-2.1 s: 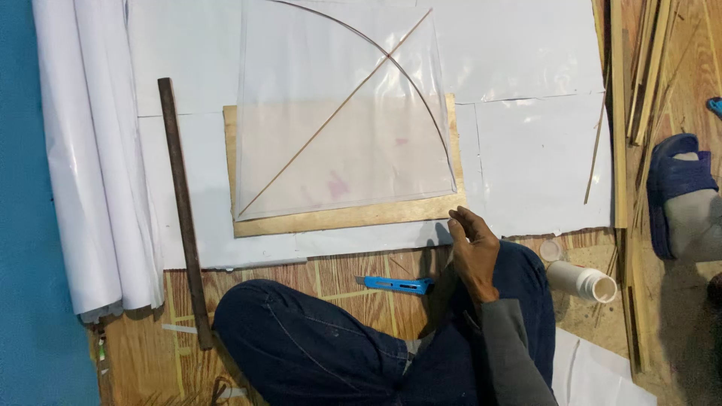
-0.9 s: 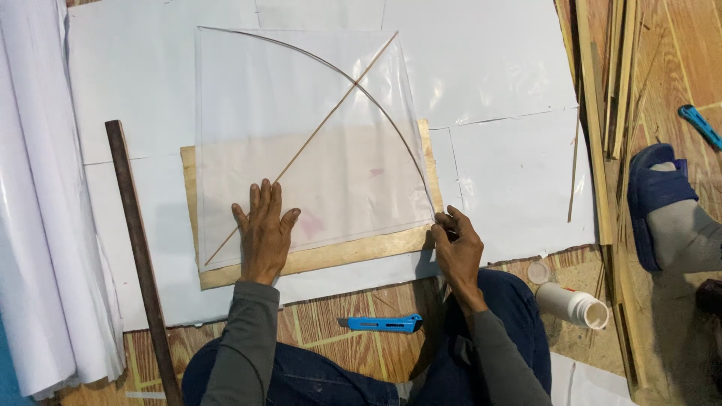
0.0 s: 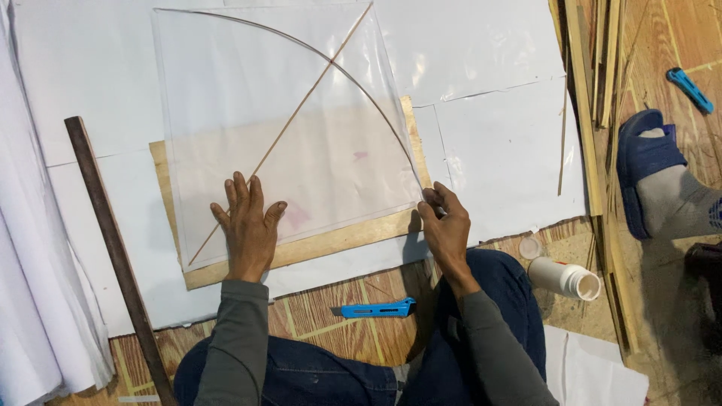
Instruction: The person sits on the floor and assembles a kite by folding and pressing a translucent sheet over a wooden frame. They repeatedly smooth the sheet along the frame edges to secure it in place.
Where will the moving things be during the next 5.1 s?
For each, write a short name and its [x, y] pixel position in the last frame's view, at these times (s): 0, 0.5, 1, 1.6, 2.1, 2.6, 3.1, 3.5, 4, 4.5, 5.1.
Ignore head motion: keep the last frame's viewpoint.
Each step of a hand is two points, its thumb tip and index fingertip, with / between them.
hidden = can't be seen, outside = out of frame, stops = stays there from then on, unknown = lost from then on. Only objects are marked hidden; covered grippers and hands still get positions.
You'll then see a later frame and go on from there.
translucent kite with bamboo frame: [287, 126] [286, 128] [290, 125] [288, 132] [281, 126] [269, 123] [268, 119] stops
left hand: [283, 200]/[255, 179] [281, 201]/[255, 179] [283, 203]/[254, 178] [249, 202]/[215, 180] [173, 266]/[171, 259] [177, 253]/[164, 240] [164, 239]/[169, 251] [175, 236]/[165, 235] [187, 239]/[171, 239] [177, 237]/[163, 236] [163, 249]/[150, 247]
right hand: [422, 206]/[435, 184] [420, 195]/[435, 178] [428, 164]/[437, 136] [413, 124]/[428, 88] [411, 201]/[425, 169] [407, 206]/[420, 175] [408, 207]/[421, 175] [406, 208]/[420, 176] [360, 215]/[368, 175] [402, 194]/[393, 168] [416, 185]/[406, 163]

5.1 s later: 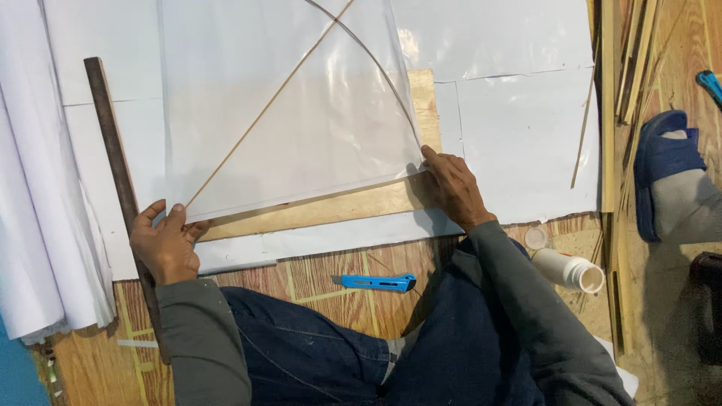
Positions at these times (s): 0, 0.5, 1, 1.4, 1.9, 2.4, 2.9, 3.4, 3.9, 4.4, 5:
left hand: [175, 209]/[163, 207] [358, 199]/[356, 170] [375, 185]/[375, 183] [376, 178]/[370, 183] [374, 177]/[367, 183] [375, 178]/[368, 183] [380, 188]/[370, 183] [377, 182]/[372, 185] [378, 179]/[373, 182] [336, 184]/[328, 193] [329, 186]/[323, 195]
right hand: [431, 172]/[424, 148] [429, 170]/[425, 147] [431, 170]/[436, 137] [432, 166]/[448, 130] [427, 167]/[461, 127] [452, 150]/[475, 122] [436, 176]/[444, 146] [413, 211]/[413, 179] [397, 210]/[407, 175] [397, 209]/[413, 172] [376, 207]/[400, 171]

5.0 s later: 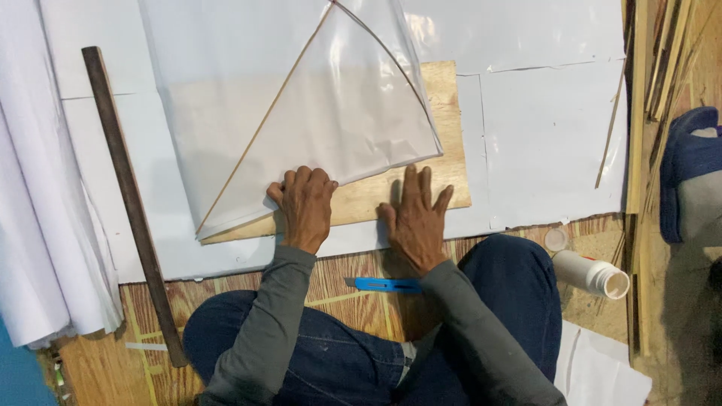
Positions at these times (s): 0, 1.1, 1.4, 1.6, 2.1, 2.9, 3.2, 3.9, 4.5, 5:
translucent kite with bamboo frame: [289, 77] [286, 79] [287, 78] [281, 79] [304, 71] [305, 72] [305, 72] [311, 52] [305, 53] [305, 52]
left hand: [332, 182]/[326, 191] [332, 179]/[325, 189] [333, 181]/[324, 190] [331, 182]/[321, 190] [366, 165]/[356, 176] [327, 187]/[316, 195] [325, 189]/[315, 200] [346, 172]/[337, 180] [317, 188]/[307, 200] [317, 192]/[306, 201]
right hand: [382, 204]/[407, 167] [408, 183]/[434, 149] [367, 198]/[381, 160] [401, 188]/[424, 148] [382, 189]/[390, 150] [347, 216]/[347, 176] [420, 163]/[442, 121] [356, 198]/[354, 158] [351, 198]/[350, 159] [400, 152]/[415, 108]

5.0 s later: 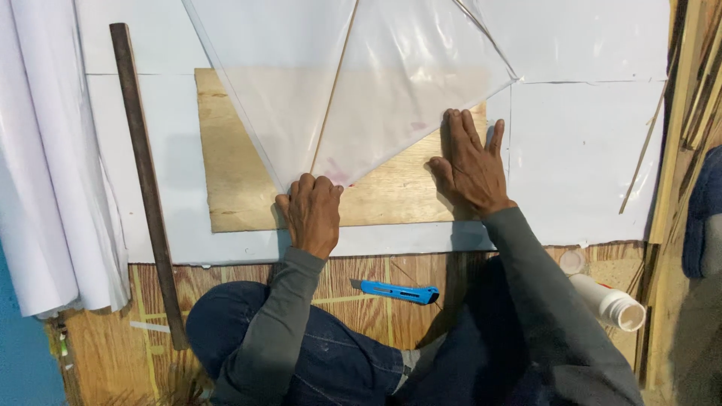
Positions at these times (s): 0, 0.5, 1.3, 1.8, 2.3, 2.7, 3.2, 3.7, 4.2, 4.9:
translucent kite with bamboo frame: [344, 47] [338, 60] [334, 64] [333, 65] [330, 68] [328, 67] [331, 67] [328, 70] [332, 70] [328, 74]
left hand: [341, 190]/[329, 198] [315, 228]/[300, 207] [299, 202]/[307, 204] [289, 205]/[283, 199] [308, 213]/[291, 196] [296, 206]/[287, 201] [297, 211]/[292, 210] [305, 209]/[296, 217] [300, 209]/[292, 214] [289, 204]/[286, 213]
right hand: [430, 158]/[450, 114] [353, 191]/[339, 166] [348, 183]/[330, 165] [308, 206]/[285, 189] [308, 197]/[290, 178] [329, 186]/[317, 172] [347, 172]/[330, 153] [336, 182]/[317, 166] [344, 176]/[332, 149] [308, 244]/[291, 216]

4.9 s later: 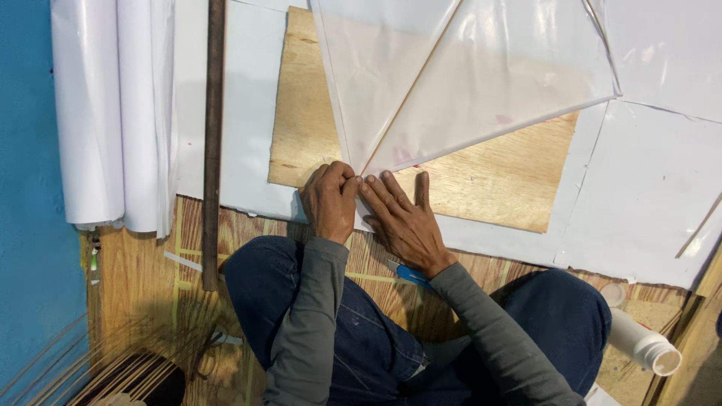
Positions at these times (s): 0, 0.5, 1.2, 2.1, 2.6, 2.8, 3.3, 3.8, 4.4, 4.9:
translucent kite with bamboo frame: [438, 45] [439, 44] [435, 41] [424, 45] [426, 38] [427, 38] [410, 45] [418, 54] [434, 53] [432, 62]
left hand: [356, 173]/[352, 182] [360, 175]/[351, 178] [352, 173]/[345, 178] [387, 201]/[379, 166] [374, 200]/[333, 164] [370, 199]/[328, 164] [324, 180]/[276, 158] [437, 222]/[428, 174] [473, 232]/[480, 189] [476, 233]/[465, 180]
right hand: [367, 217]/[359, 185] [367, 215]/[368, 176] [446, 172]/[468, 126] [383, 201]/[382, 162] [383, 199]/[385, 159] [386, 202]/[387, 161] [413, 211]/[421, 171] [443, 205]/[456, 162] [534, 181]/[611, 155] [528, 177]/[618, 152]

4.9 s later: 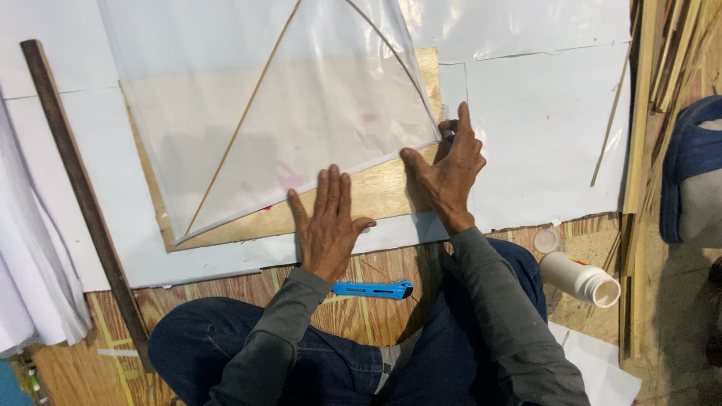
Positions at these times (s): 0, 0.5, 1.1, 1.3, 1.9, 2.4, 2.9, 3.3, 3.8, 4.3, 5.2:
translucent kite with bamboo frame: [262, 79] [266, 70] [265, 72] [260, 75] [225, 65] [221, 67] [219, 70] [220, 69] [219, 69] [221, 74] [221, 80]
left hand: [377, 222]/[348, 176] [339, 208]/[316, 179] [381, 193]/[386, 166] [363, 191]/[384, 178] [362, 197]/[363, 182] [367, 200]/[368, 192] [368, 201]/[370, 187] [370, 205]/[372, 188] [373, 203]/[379, 187] [375, 203]/[377, 199] [372, 199]/[370, 200]
right hand: [401, 154]/[467, 105] [424, 151]/[460, 117] [442, 204]/[466, 167] [560, 251]/[590, 235] [581, 306]/[601, 305] [569, 299]/[590, 299] [567, 296]/[592, 308] [577, 300]/[604, 304] [432, 194]/[429, 174] [392, 177]/[383, 181] [400, 191]/[390, 183]

